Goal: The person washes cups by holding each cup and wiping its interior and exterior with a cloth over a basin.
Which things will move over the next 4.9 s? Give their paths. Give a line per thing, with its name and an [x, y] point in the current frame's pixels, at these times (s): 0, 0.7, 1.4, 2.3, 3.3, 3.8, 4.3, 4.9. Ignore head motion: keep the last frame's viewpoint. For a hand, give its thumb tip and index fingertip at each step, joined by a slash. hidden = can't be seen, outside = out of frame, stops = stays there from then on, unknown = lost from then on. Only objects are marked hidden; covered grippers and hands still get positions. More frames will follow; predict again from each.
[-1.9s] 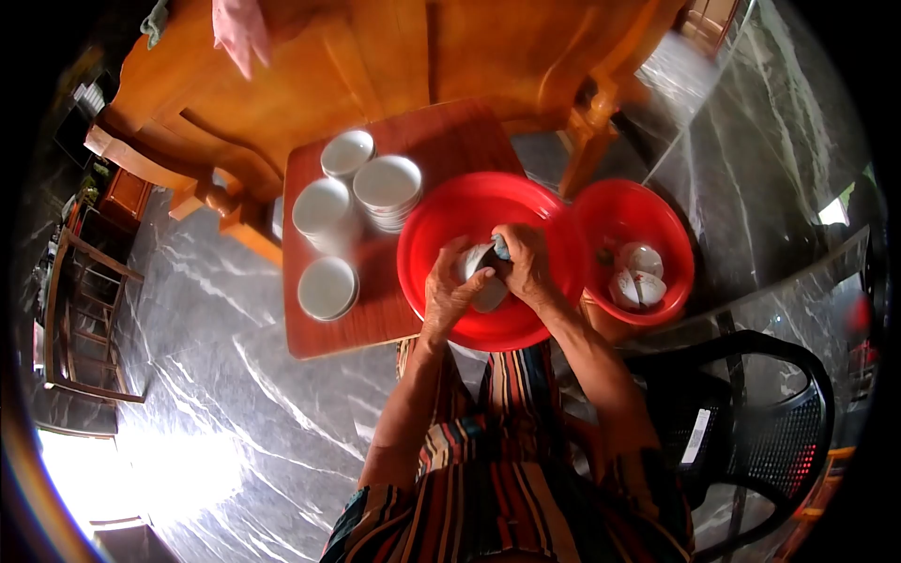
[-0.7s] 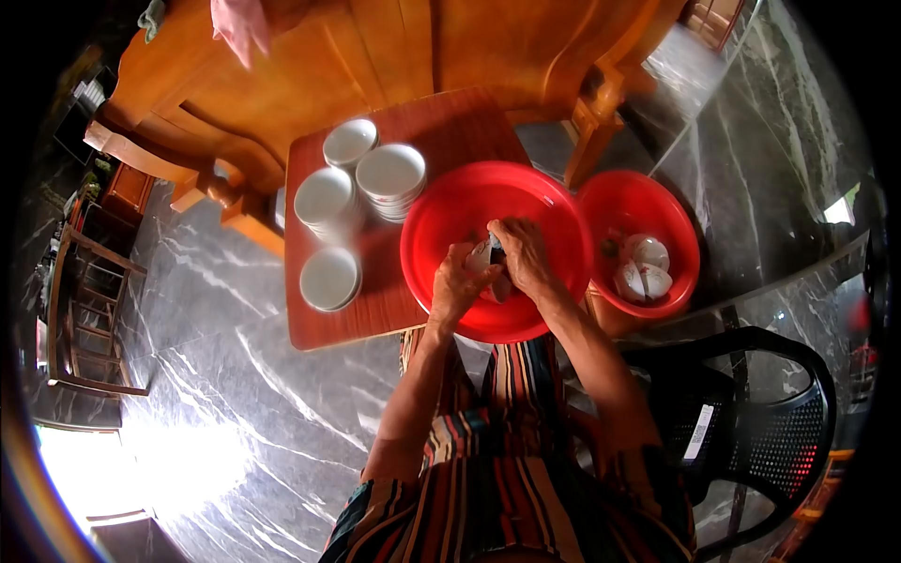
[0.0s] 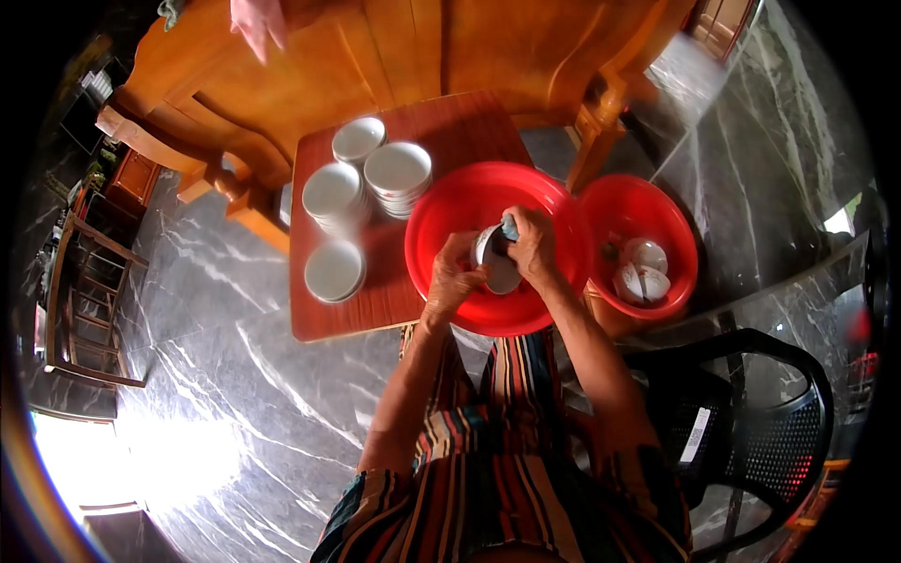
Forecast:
white ceramic bowl with red flower pattern: [494, 260] [485, 241] [482, 265] [483, 262] [479, 251] [482, 268] [473, 251] [481, 259]
blue cloth: [507, 232] [508, 243] [494, 241] [508, 243] [505, 248] [487, 251] [502, 239] [493, 269]
left hand: [488, 268]/[481, 237] [482, 265]/[454, 225] [477, 263]/[472, 232] [475, 266]/[460, 232] [467, 260]/[451, 230] [476, 260]/[465, 232] [462, 257]/[445, 236] [485, 255]/[472, 252]
right hand: [505, 237]/[506, 217] [506, 239]/[508, 234] [496, 241]/[490, 224] [506, 248]/[511, 231] [500, 247]/[507, 226] [493, 246]/[484, 230] [497, 245]/[510, 225] [493, 262]/[492, 254]

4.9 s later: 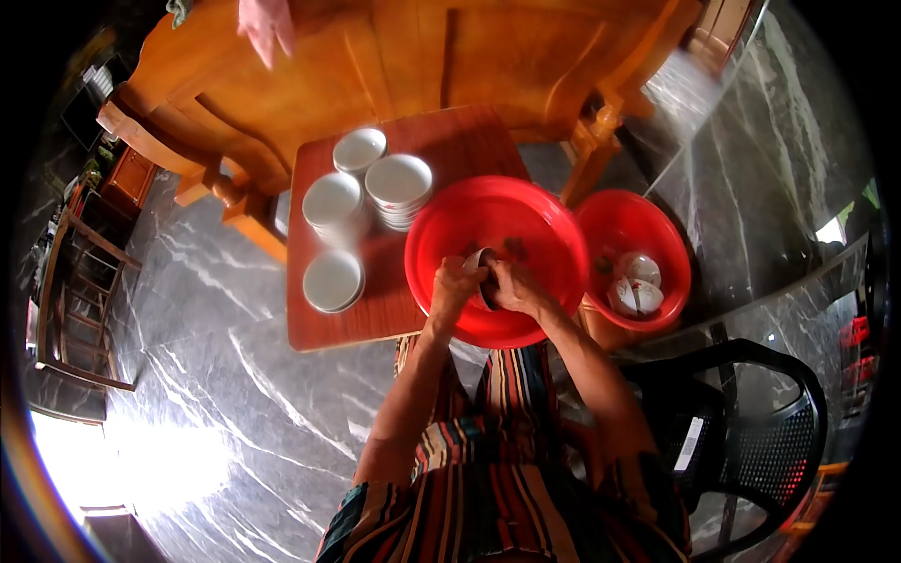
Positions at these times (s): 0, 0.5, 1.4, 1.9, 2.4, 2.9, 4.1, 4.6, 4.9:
white ceramic bowl with red flower pattern: [480, 272] [475, 265] [484, 273] [495, 264] [468, 257] [464, 250] [481, 267] [479, 284] [482, 288]
blue cloth: [491, 281] [484, 279] [512, 289] [528, 287] [511, 270] [489, 250] [502, 255] [493, 268] [500, 270]
left hand: [484, 267]/[471, 264] [466, 255]/[458, 259] [446, 250]/[457, 263] [457, 254]/[471, 249] [452, 258]/[458, 250] [467, 262]/[468, 255] [472, 269]/[475, 269] [479, 274]/[483, 271] [477, 278]/[480, 277]
right hand: [491, 275]/[491, 267] [478, 296]/[472, 273] [493, 254]/[487, 254] [528, 224]/[518, 240] [510, 269]/[500, 249] [487, 258]/[499, 235] [504, 236]/[497, 224] [482, 265]/[483, 245] [491, 256]/[490, 256]

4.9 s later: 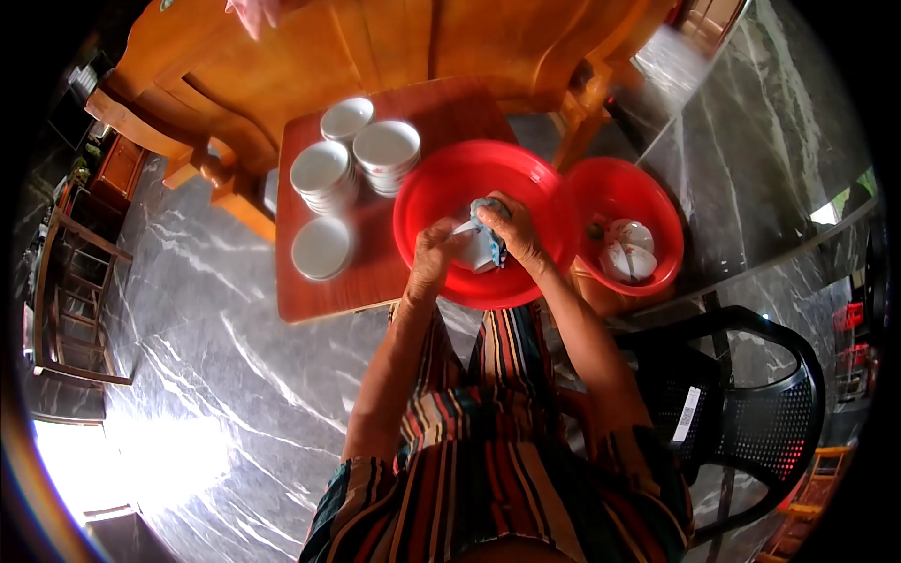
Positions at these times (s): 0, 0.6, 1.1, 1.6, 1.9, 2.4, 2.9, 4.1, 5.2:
white ceramic bowl with red flower pattern: [472, 245] [476, 234] [488, 237] [461, 231] [460, 216] [463, 214] [461, 228] [482, 225] [469, 237]
blue cloth: [490, 225] [506, 221] [513, 221] [481, 218] [502, 212] [500, 209] [473, 203] [519, 219] [490, 206]
left hand: [466, 235]/[470, 234] [448, 224]/[454, 224] [479, 234]/[479, 226] [463, 232]/[459, 224] [437, 219]/[445, 210] [445, 213]/[450, 208] [458, 222]/[459, 223] [469, 224]/[473, 213] [478, 239]/[466, 232]
right hand: [481, 211]/[479, 212] [512, 191]/[495, 193] [515, 191]/[505, 193] [474, 210]/[474, 184] [512, 185]/[491, 180] [505, 186]/[497, 178] [467, 208]/[467, 185] [520, 184]/[507, 188] [480, 202]/[482, 194]

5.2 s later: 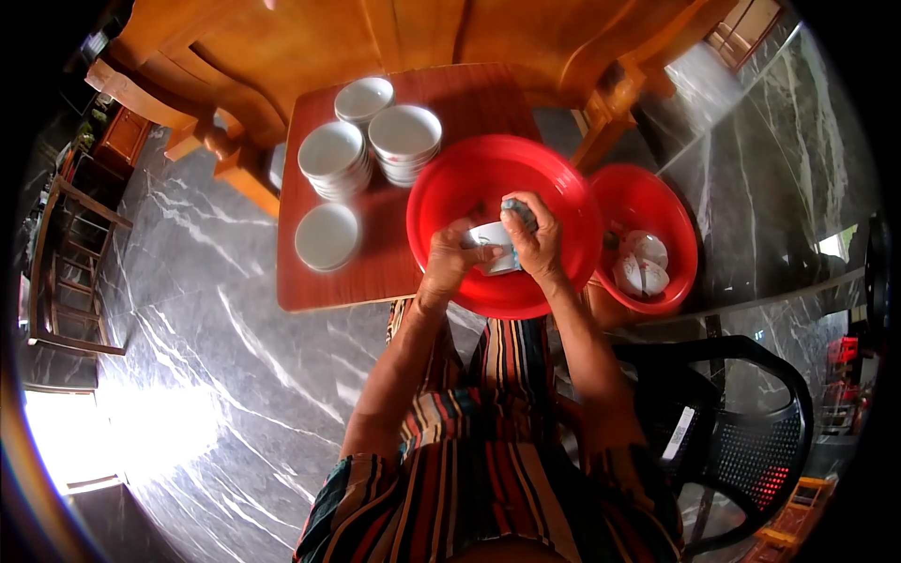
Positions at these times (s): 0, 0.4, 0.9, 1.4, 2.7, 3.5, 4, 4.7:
white ceramic bowl with red flower pattern: [491, 246] [492, 230] [499, 217] [500, 223] [487, 214] [479, 213] [485, 213] [489, 215]
blue cloth: [517, 215] [530, 229] [530, 205] [533, 190] [525, 212] [506, 201] [522, 205] [528, 197]
left hand: [500, 250]/[488, 241] [472, 230]/[477, 214] [480, 227]/[481, 212] [497, 233]/[495, 218] [472, 227]/[480, 207] [478, 219]/[480, 208] [480, 224]/[484, 216] [478, 226]/[483, 216]
right hand: [507, 210]/[509, 201] [537, 192]/[523, 195] [532, 169]/[521, 174] [528, 178]/[523, 177] [531, 181]/[519, 178] [510, 199]/[507, 178] [521, 186]/[516, 174] [518, 193]/[522, 180]

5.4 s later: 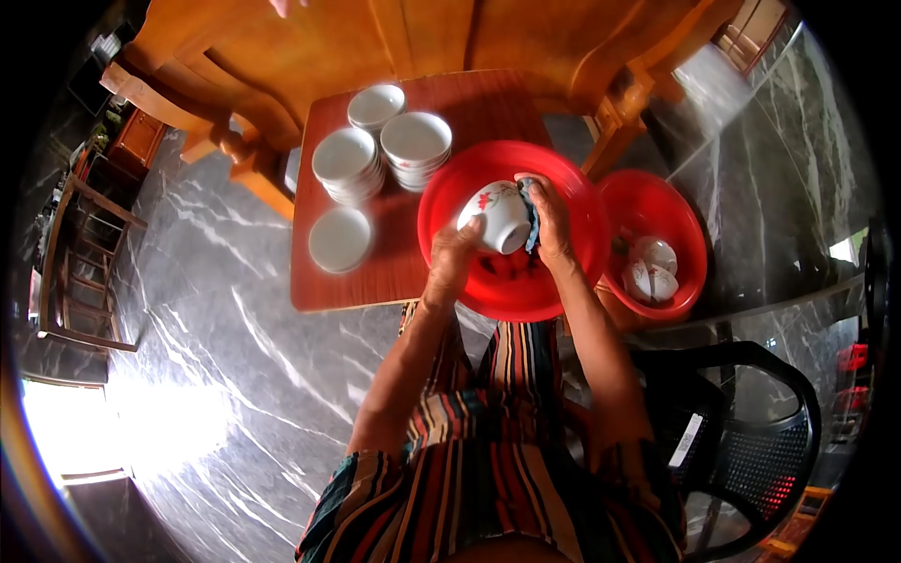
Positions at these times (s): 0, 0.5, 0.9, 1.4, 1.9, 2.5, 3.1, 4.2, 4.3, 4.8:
white ceramic bowl with red flower pattern: [497, 217] [507, 214] [503, 223] [503, 237] [504, 228] [514, 229] [508, 231] stops
blue cloth: [529, 214] [547, 213] [538, 196] [522, 203] [542, 215] [554, 224] [551, 218] [538, 223] [536, 224] [526, 224]
left hand: [482, 223]/[491, 216] [478, 222]/[489, 216] [495, 230]/[494, 223] [505, 241]/[490, 236] [493, 233]/[499, 225] [498, 235]/[490, 226] [506, 245]/[483, 209] [511, 262]/[474, 213] [511, 266]/[477, 215] [504, 262]/[473, 223]
right hand: [536, 186]/[522, 179] [551, 183]/[536, 185] [538, 188]/[534, 181] [508, 207]/[510, 187] [550, 185]/[535, 183] [561, 186]/[548, 187] [556, 187]/[542, 187] [541, 193]/[525, 190] [540, 192]/[525, 189] [528, 193]/[519, 186]

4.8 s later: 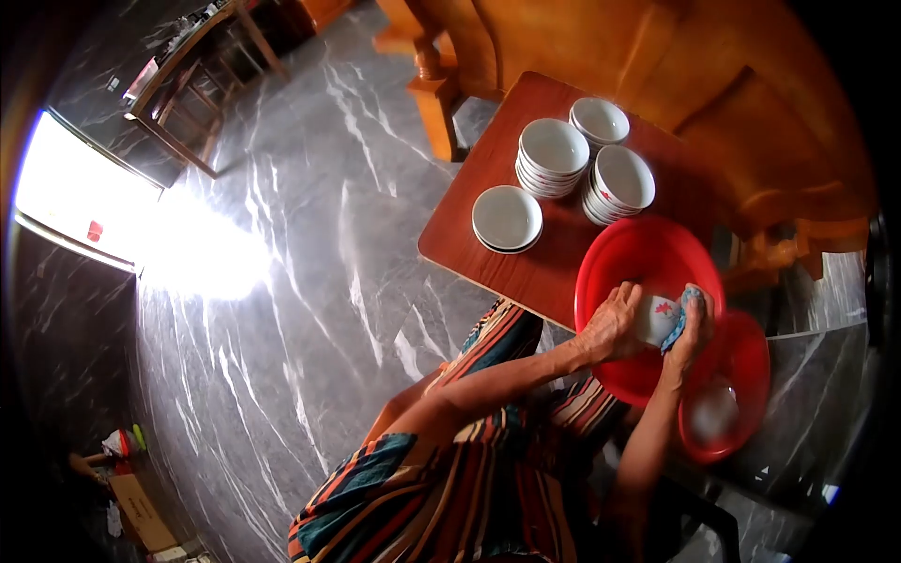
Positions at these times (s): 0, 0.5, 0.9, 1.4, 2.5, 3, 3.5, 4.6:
right hand: [697, 300]/[690, 287] [699, 299]/[690, 284] [702, 299]/[691, 288] [703, 300]/[692, 288] [672, 305]/[682, 286] [671, 308]/[679, 286] [695, 302]/[694, 285] unknown

